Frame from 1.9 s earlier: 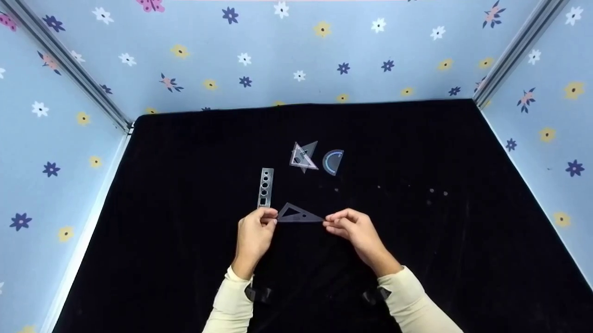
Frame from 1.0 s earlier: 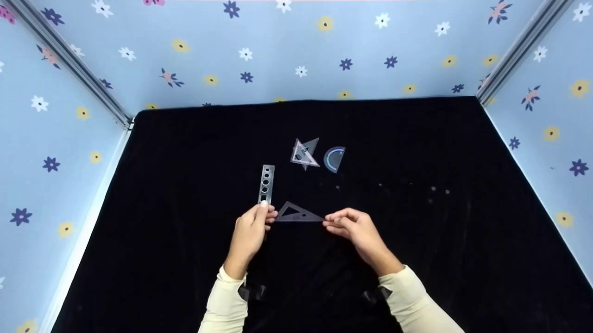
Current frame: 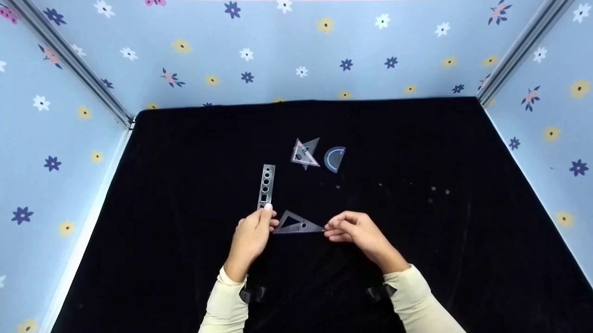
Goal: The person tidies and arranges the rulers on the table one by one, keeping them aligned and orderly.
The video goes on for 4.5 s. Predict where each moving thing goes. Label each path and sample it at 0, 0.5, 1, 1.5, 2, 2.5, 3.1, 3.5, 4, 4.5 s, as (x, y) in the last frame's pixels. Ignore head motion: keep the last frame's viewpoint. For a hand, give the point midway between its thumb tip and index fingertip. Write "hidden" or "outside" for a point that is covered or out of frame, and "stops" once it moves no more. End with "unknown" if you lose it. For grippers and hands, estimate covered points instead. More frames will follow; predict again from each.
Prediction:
left hand: (267, 205) (270, 206) (271, 206) (269, 206) (270, 205) (271, 207) (266, 204) (265, 200) (266, 193) (271, 190)
right hand: (324, 220) (324, 219) (323, 220) (326, 218) (326, 216) (327, 215) (327, 212) (331, 204) (323, 188) (322, 172)

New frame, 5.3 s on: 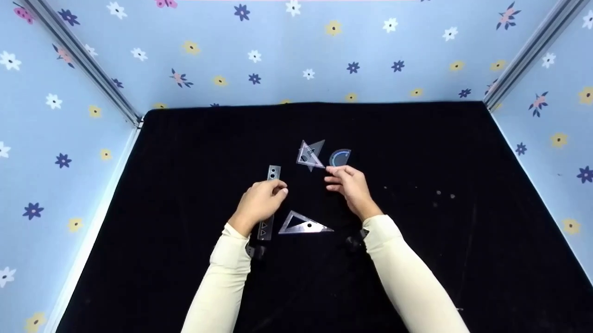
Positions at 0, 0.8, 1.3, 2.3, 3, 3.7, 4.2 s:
left hand: (280, 184) (294, 158) (295, 151) (296, 146) stops

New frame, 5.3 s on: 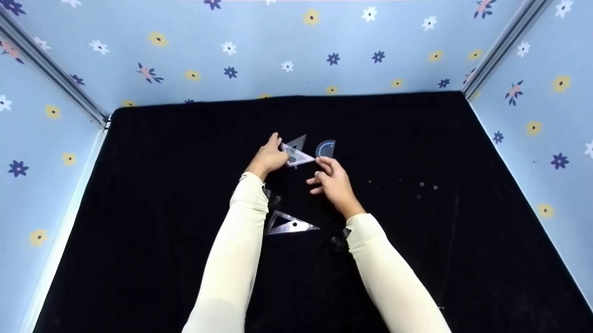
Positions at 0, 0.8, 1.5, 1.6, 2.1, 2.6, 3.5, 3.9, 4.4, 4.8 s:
clear pink-edged isosceles set square: (296, 156) (296, 155) (297, 155) (298, 157) (299, 163) (301, 165) (300, 170) (304, 170) (315, 177) (323, 181)
left hand: (275, 139) (277, 137) (280, 140) (280, 142) (279, 151) (279, 157) (277, 164) (278, 165) (285, 170) (293, 175)
right hand: (311, 161) (314, 161) (319, 157) (321, 157) (321, 157) (324, 158) (328, 161) (334, 163) (338, 175) (344, 184)

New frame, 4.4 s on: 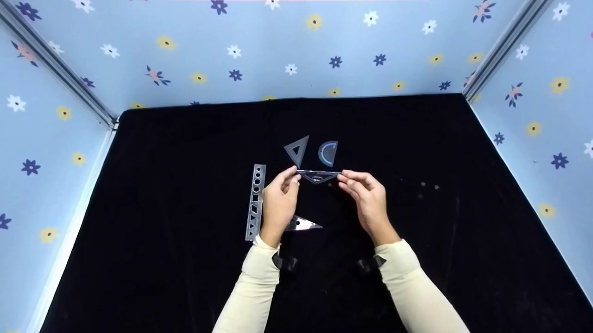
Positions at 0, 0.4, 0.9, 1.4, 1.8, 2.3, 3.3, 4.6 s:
clear pink-edged isosceles set square: (318, 176) (326, 180) (330, 183) (335, 186) (339, 186) (341, 189) (346, 199) (349, 210)
left hand: (289, 169) (297, 174) (304, 179) (308, 185) (311, 188) (313, 189) (317, 198) (320, 214)
right hand: (340, 174) (346, 183) (351, 186) (356, 186) (359, 187) (358, 189) (363, 199) (364, 208)

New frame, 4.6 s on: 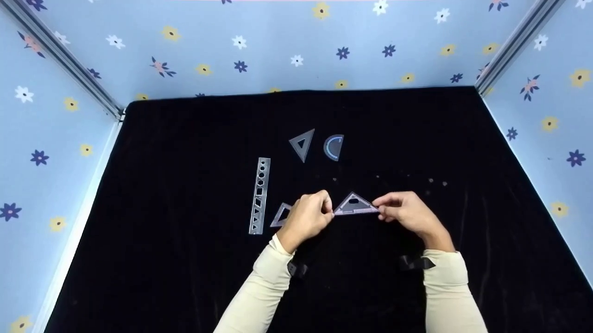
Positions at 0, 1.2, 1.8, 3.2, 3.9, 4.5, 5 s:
left hand: (323, 208) (323, 214) (323, 215) (325, 214) (322, 206) (318, 199) (315, 194)

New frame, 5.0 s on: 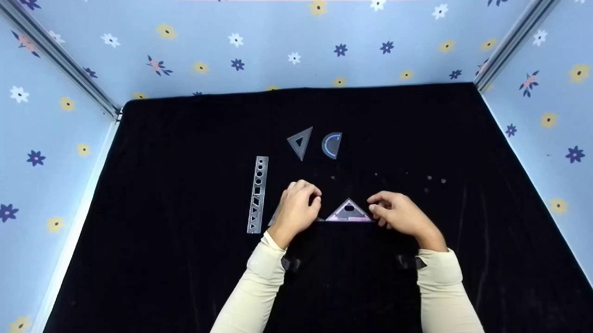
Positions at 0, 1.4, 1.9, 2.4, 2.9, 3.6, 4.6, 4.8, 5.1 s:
left hand: (313, 193) (301, 176) (299, 169) (300, 170) (301, 171) (303, 167) (305, 173) stops
right hand: (362, 202) (362, 201) (362, 198) (363, 197) (355, 190) (320, 155) (311, 136) stops

